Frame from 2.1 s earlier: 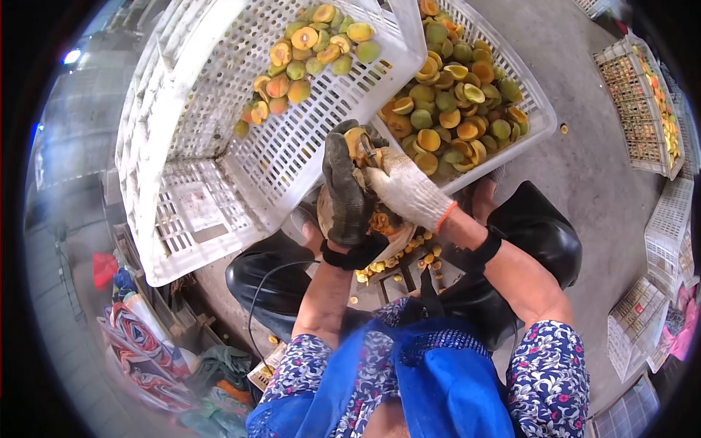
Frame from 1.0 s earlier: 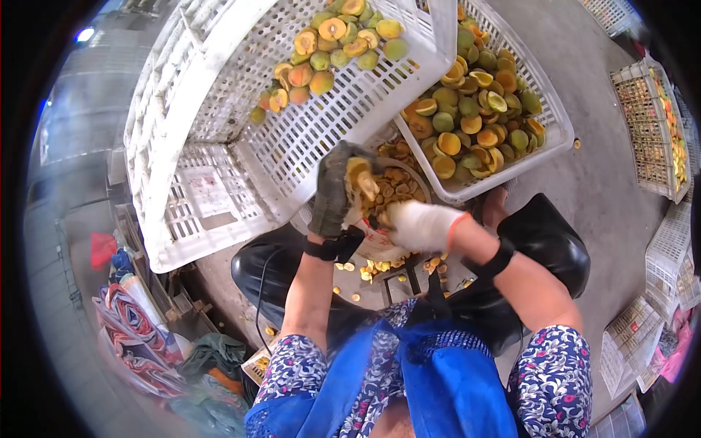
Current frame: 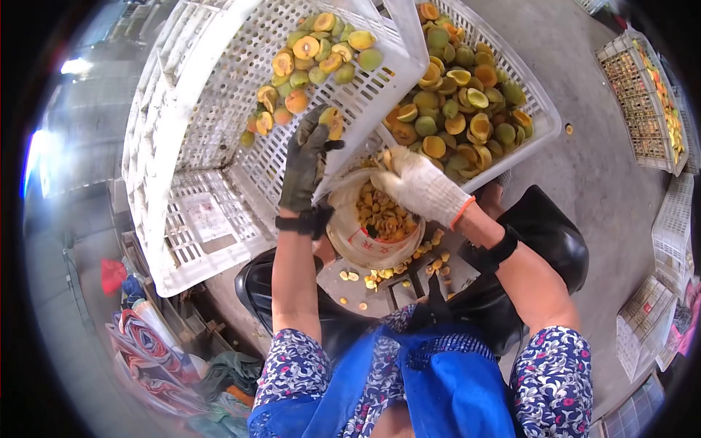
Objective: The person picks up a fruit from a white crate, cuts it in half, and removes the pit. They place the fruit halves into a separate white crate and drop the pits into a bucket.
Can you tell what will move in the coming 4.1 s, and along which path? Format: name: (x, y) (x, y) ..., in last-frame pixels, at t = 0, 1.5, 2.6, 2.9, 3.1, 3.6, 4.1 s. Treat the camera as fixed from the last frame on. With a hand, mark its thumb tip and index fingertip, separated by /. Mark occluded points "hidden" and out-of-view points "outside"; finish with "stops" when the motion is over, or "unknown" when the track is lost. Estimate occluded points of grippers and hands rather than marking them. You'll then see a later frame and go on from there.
small pitting knife: (383, 160) (369, 203) (356, 127) (330, 126) (330, 111) (311, 148) (315, 158)
orange-red fruit half: (331, 123) (365, 191) hidden hidden hidden hidden hidden
orange-green fruit, cut to a half: (296, 101) (296, 101) (335, 148) (303, 157) (277, 155) (257, 166) (276, 161)
orange fruit half: hidden hidden hidden hidden (335, 121) (317, 110) (317, 110)
left hand: (324, 124)/(328, 109) (359, 164)/(376, 179) (350, 160)/(329, 126) (332, 172)/(310, 134) (289, 164)/(285, 136) (263, 173)/(266, 143) (291, 173)/(286, 138)
right hand: (385, 180)/(391, 172) (371, 225)/(378, 219) (344, 157)/(350, 129) (313, 164)/(319, 141) (304, 132)/(316, 123) (304, 167)/(311, 146) (319, 174)/(323, 160)

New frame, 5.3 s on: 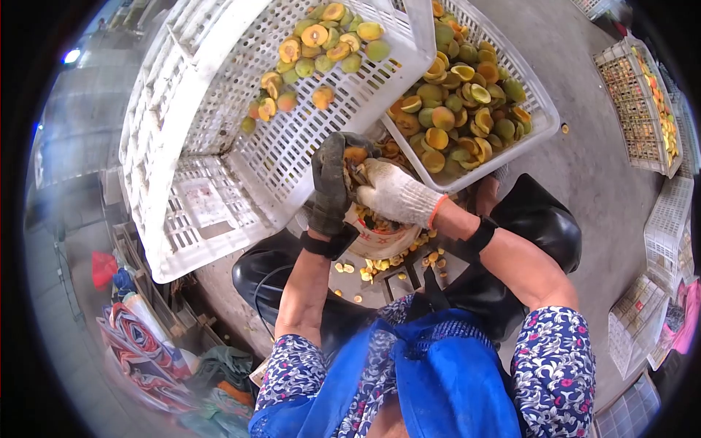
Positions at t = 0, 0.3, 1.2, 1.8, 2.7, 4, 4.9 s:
small pitting knife: (357, 173) (367, 198) (381, 142) (378, 145) hidden (381, 135) (379, 160)
orange-green fruit, cut to a half: (355, 157) (364, 180) hidden hidden hidden hidden hidden
orange fruit half: (322, 97) (322, 97) (335, 106) (372, 125) (383, 126) hidden hidden
blushed green fruit half: (286, 102) (286, 102) (286, 102) (286, 102) (286, 102) (359, 123) (366, 147)
left hand: (332, 137)/(360, 143) (349, 153)/(373, 171) (327, 106)/(337, 92) (356, 129)/(370, 110) (360, 105)/(383, 102) (348, 131)/(352, 108) (345, 123)/(373, 130)
right hand: (361, 184)/(364, 180) (364, 220)/(360, 228) (384, 159)/(387, 150) (385, 173)/(388, 166) (403, 217)/(404, 214) (380, 161)/(385, 140) (381, 176)/(382, 167)

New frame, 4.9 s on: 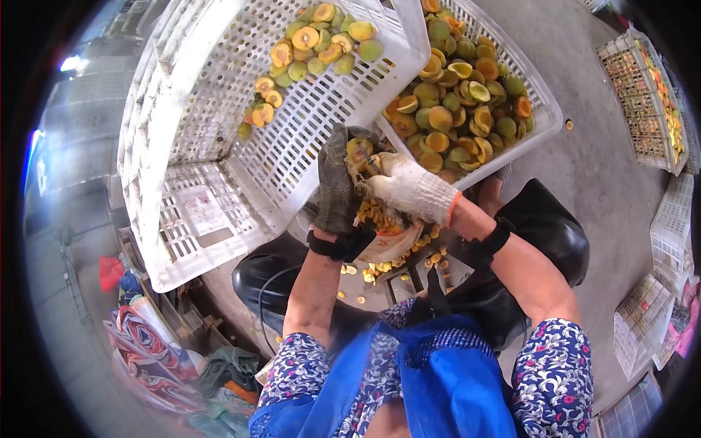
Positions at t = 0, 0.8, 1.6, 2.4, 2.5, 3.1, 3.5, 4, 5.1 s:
small pitting knife: (371, 166) (373, 189) hidden (369, 162) (370, 167) (361, 189) (362, 204) hidden (376, 150)
blushed green fruit half: (359, 152) (358, 172) hidden hidden hidden hidden hidden hidden hidden
split yellow fruit: (262, 114) (262, 114) (263, 116) (358, 150) (357, 152) (347, 179) (352, 186) hidden hidden
yellow fruit half: (273, 97) (273, 97) (273, 97) (273, 97) (273, 97) (273, 97) (273, 97) (273, 97) (366, 134)
left hand: (335, 129)/(364, 135) (339, 144)/(360, 155) (273, 113)/(259, 114) (354, 162)/(346, 140) (355, 163)/(349, 142) (321, 158)/(353, 164) (336, 162)/(361, 175) (302, 85)/(306, 77) (363, 145)/(352, 125)
right hand: (373, 183)/(376, 173) (389, 220)/(392, 222) (390, 222)/(384, 215) (369, 176)/(370, 160) (368, 182)/(369, 168) (366, 206)/(369, 200) (366, 220)/(368, 218) (401, 224)/(402, 219) (386, 175)/(386, 166)

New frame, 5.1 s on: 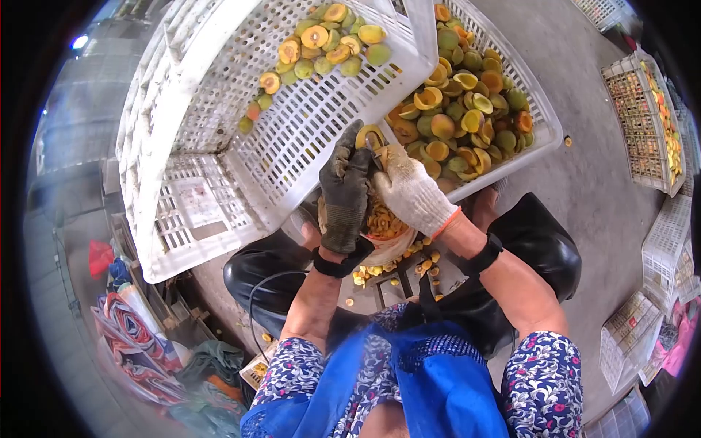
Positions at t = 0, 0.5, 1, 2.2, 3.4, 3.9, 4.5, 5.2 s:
small pitting knife: (378, 154) (374, 170) hidden (382, 160) (372, 172) (381, 192) (389, 209) (385, 211)
yellow fruit half: (369, 138) (361, 154) (361, 176) hidden hidden hidden hidden hidden
yellow fruit half: (269, 82) (269, 82) (269, 82) (312, 115) (359, 157) hidden hidden hidden
orange-red fruit half: (253, 112) (253, 112) (253, 112) (253, 112) (253, 112) (253, 112) (264, 110) (279, 107)
small green fruit half: (264, 101) (264, 101) (264, 101) (264, 101) (264, 101) (264, 101) (263, 105) (282, 123)
left hand: (365, 149)/(355, 128) (341, 136)/(369, 138) (355, 154)/(374, 169) (306, 110)/(302, 103) (330, 136)/(367, 137) (367, 168)/(383, 184) (258, 105)/(249, 97) (267, 113)/(285, 102)
right hand: (385, 180)/(386, 171) (381, 195)/(378, 186) (396, 237)/(401, 237) (383, 185)/(384, 172) (373, 193)/(376, 187) (395, 242)/(398, 240) (401, 225)/(404, 216) (396, 222)/(397, 215)

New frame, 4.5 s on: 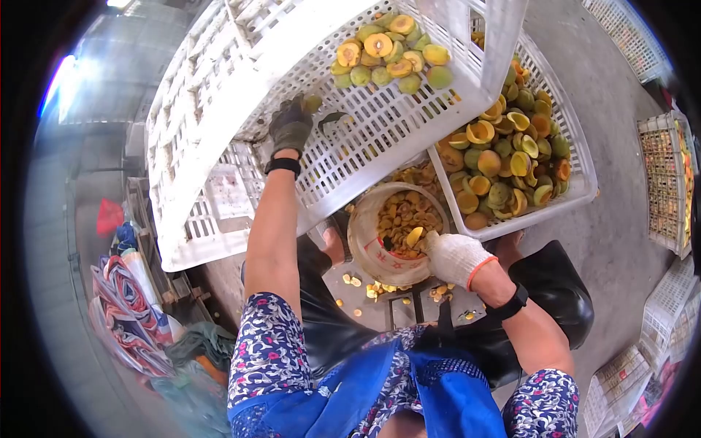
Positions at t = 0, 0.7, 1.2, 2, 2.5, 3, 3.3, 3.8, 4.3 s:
small pitting knife: (425, 237) (423, 239) hidden hidden (423, 192) (428, 194) (430, 192) (425, 205) (411, 223)
orange-red fruit half: (318, 112) (337, 113) hidden hidden hidden hidden hidden hidden hidden
small green fruit half: (312, 104) (338, 132) hidden hidden hidden hidden hidden hidden hidden
yellow-green fruit half: (290, 121) (290, 121) (290, 121) (306, 114) (398, 172) (420, 174) (427, 175) (423, 186) (412, 207)
left hand: (307, 102)/(298, 92) (324, 117)/(342, 109) (477, 202)/(493, 191) (307, 118)/(306, 108) (382, 179)/(393, 148) (402, 180)/(405, 167) (416, 180)/(414, 153) (387, 151)/(424, 155) (396, 164)/(427, 199)
right hand: (434, 254)/(438, 246) (432, 251)/(434, 244) (433, 268)/(431, 262) (430, 265)/(428, 264) (422, 223)/(424, 214) (422, 225)/(427, 203) (424, 231)/(426, 219) (422, 232)/(424, 222) (409, 244)/(406, 246)

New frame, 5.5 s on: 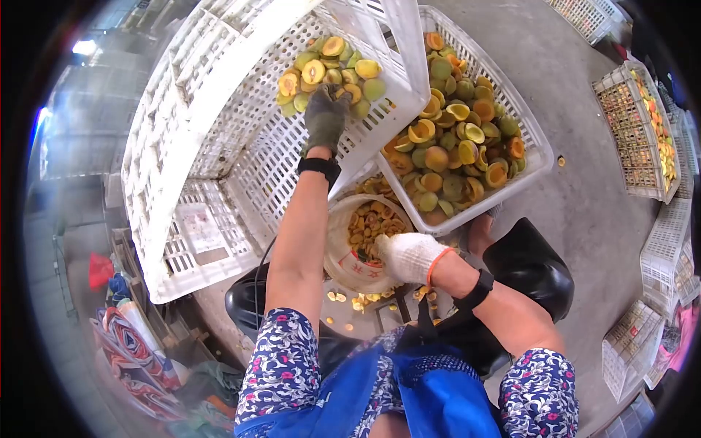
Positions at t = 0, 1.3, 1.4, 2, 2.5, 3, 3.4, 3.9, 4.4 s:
small pitting knife: (382, 242) (377, 182) (366, 195) (359, 235) (382, 250) (369, 211) (366, 225) (362, 198) (363, 205)
yellow-orange fruit half: (348, 94) (368, 170) (354, 183) (347, 223) hidden hidden hidden hidden hidden
green fruit half: (360, 107) (360, 107) (360, 107) (360, 107) (360, 107) (339, 139) (297, 188) (341, 192) (346, 200)
left hand: (352, 96)/(334, 92) (340, 167)/(358, 164) (321, 160)/(358, 164) (332, 180)/(352, 209) (382, 139)/(382, 131) (319, 133)/(343, 122) (283, 184)/(300, 162) (338, 193)/(336, 173) (315, 180)/(338, 175)
right hand: (384, 258)/(388, 254) (378, 202)/(382, 190) (373, 212)/(375, 201) (365, 251)/(371, 260) (385, 264)/(384, 258) (368, 229)/(363, 214) (368, 247)/(370, 232) (363, 223)/(365, 205) (364, 228)/(368, 224)

